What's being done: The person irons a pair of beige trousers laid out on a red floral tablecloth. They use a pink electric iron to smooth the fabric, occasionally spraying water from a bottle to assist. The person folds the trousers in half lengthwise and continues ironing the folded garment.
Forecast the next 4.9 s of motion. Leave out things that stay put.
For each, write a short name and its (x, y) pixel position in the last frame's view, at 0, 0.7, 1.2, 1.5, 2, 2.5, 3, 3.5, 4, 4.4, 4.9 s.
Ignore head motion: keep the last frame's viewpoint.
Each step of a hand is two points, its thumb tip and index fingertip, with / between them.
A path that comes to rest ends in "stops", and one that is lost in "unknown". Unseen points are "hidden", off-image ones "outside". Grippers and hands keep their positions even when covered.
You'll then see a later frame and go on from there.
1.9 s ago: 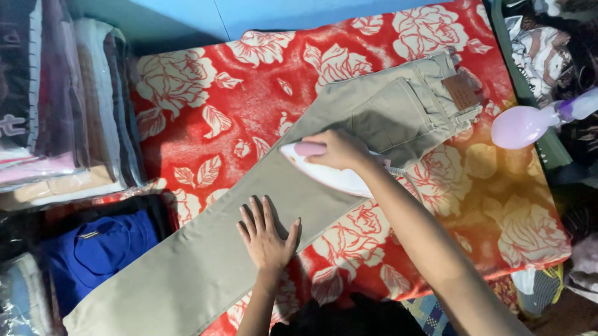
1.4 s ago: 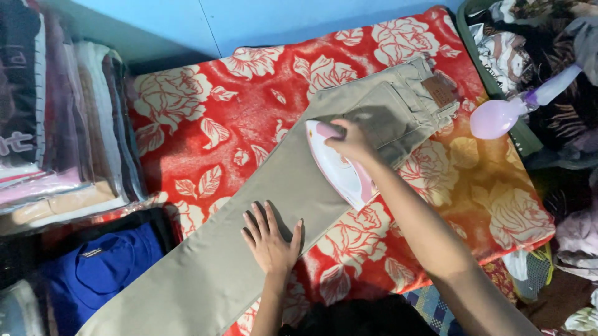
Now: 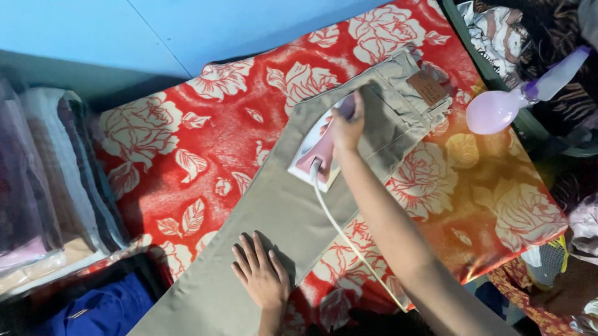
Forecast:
pink and white electric iron: (322, 147) (309, 164) (308, 168) (304, 165) (307, 183) (307, 165) (332, 191) (304, 187) (322, 194) (330, 191) (305, 199)
left hand: (271, 253)/(254, 234) (270, 254)/(252, 236) (269, 256)/(251, 237) (270, 256)/(252, 237) (270, 252)/(252, 234) (269, 257)/(251, 238) (278, 258)/(244, 243) (253, 263)/(223, 251) (246, 264)/(221, 252) (246, 265)/(220, 253) (245, 268)/(216, 256)
right hand: (332, 111)/(355, 92) (306, 133)/(322, 108) (295, 143)/(307, 115) (292, 138)/(312, 115) (308, 148)/(328, 127) (306, 132)/(322, 109) (308, 176)/(303, 144) (269, 209)/(262, 193) (283, 206)/(299, 200) (294, 202)/(306, 198) (266, 209)/(276, 206)

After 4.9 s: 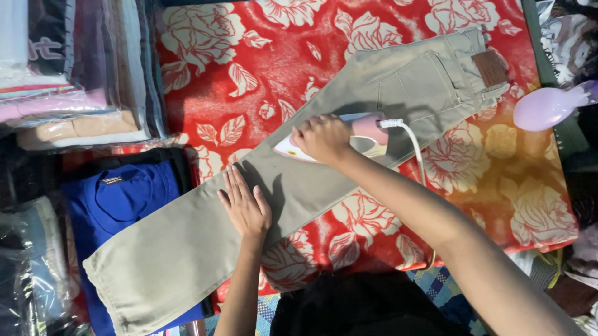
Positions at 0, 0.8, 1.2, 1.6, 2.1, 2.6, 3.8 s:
pink and white electric iron: (336, 138) (318, 144) (324, 161) (326, 154) (307, 149) (280, 147) (331, 157)
left hand: (258, 187)/(236, 167) (253, 195)/(230, 177) (243, 199)/(222, 183) (241, 200)/(219, 185) (244, 198)/(215, 187) (243, 198)/(210, 191) (242, 200)/(218, 186)
right hand: (297, 136)/(307, 136) (275, 160)/(284, 156) (287, 189)/(295, 187) (281, 174)/(293, 170) (257, 167)/(265, 153) (229, 177)/(235, 164) (292, 203)/(295, 185)

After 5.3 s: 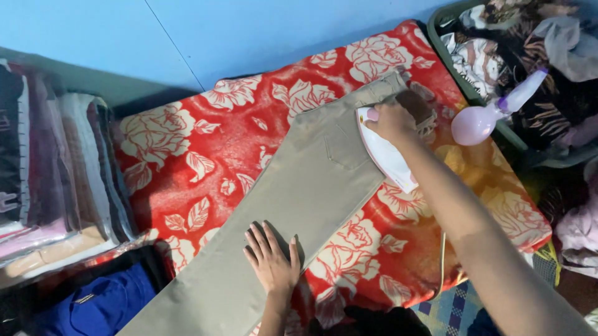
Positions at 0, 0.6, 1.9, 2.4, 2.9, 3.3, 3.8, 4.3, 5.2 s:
pink and white electric iron: (388, 149) (399, 150) (457, 215) stops
beige trousers: (294, 196) (294, 196) (272, 236) (264, 230) (280, 223) (307, 199) (306, 180) (289, 214) (274, 231)
left hand: (294, 240)/(263, 224) (296, 241)/(265, 224) outside outside outside outside outside outside outside
right hand: (365, 124)/(376, 108) (371, 123)/(389, 118) (410, 102)/(413, 105) (409, 99)/(412, 101) (407, 100)/(421, 101) (429, 44)/(442, 36) (299, 236)/(292, 230) outside outside

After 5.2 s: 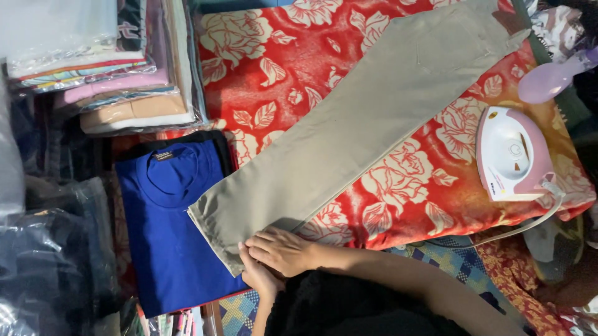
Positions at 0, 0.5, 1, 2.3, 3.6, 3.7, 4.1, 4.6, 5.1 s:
beige trousers: (353, 129) (353, 129) (411, 86) (397, 94) (361, 123) stops
left hand: (239, 246)/(257, 246) (247, 258)/(260, 266) (400, 86)/(393, 48) (310, 122)/(296, 125) (252, 162)/(245, 155) (252, 160)/(246, 153) (253, 168)/(235, 150) (317, 184)/(288, 161) (343, 94)/(333, 78)
right hand: (261, 261)/(247, 250) (315, 222)/(307, 177) (385, 157)/(388, 156) (341, 182)/(347, 193) (292, 220)/(301, 235) (293, 219)/(296, 228) (297, 214)/(304, 221) (331, 143)/(328, 119) (367, 69)/(366, 45)

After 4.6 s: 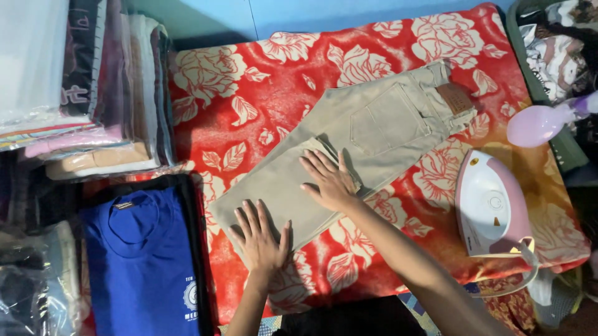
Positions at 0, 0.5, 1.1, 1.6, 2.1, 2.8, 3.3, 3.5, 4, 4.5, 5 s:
beige trousers: (341, 154) (341, 154) (348, 156) (350, 156) (351, 158) (357, 160) (352, 167) (357, 159) (299, 195) (306, 205) (313, 198)
left hand: (288, 228)/(259, 203) (321, 128)/(311, 111) (336, 119)/(329, 113) (351, 115)/(345, 107) (332, 112)/(325, 104) (359, 132)/(350, 103) (336, 123)/(347, 116) (332, 127)/(342, 120) (209, 230)/(225, 221) (255, 224)/(241, 241) (258, 213)/(246, 227)
right hand: (303, 185)/(301, 159) (345, 105)/(342, 81) (348, 106)/(341, 84) (353, 123)/(349, 110) (343, 100)/(348, 105) (358, 114)/(351, 93) (443, 113)/(448, 123) (426, 137)/(439, 125) (295, 256)/(280, 229) (296, 134)/(308, 130) (330, 125)/(350, 115)

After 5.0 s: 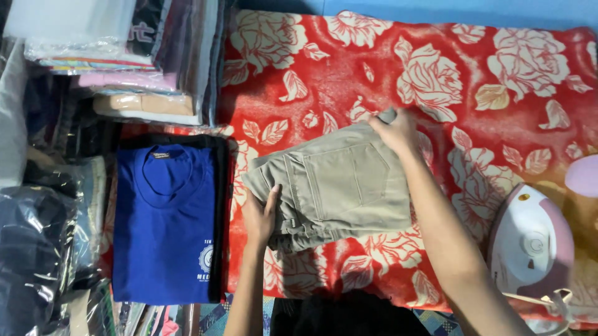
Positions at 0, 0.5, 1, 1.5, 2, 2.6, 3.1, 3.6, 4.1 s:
pink and white electric iron: (531, 245) (531, 245) (531, 245) (527, 248) (456, 183) (381, 171) (376, 173) (398, 189) (423, 219)
beige trousers: (332, 187) (360, 174) stops
left hand: (277, 186)/(261, 198) (303, 148)/(290, 155) (309, 168)/(292, 142) (302, 184)/(295, 193) (297, 150)/(293, 166) (288, 150)/(286, 163) (288, 151)/(288, 164) (290, 154)/(289, 163) (294, 164)/(288, 175)
right hand: (369, 117)/(391, 113) (426, 137)/(438, 117) (383, 165)/(414, 143) (535, 214)/(563, 222) (444, 171)/(457, 155) (342, 169)/(350, 157) (337, 169)/(346, 159) (361, 172)/(371, 166) (383, 215)/(392, 201)

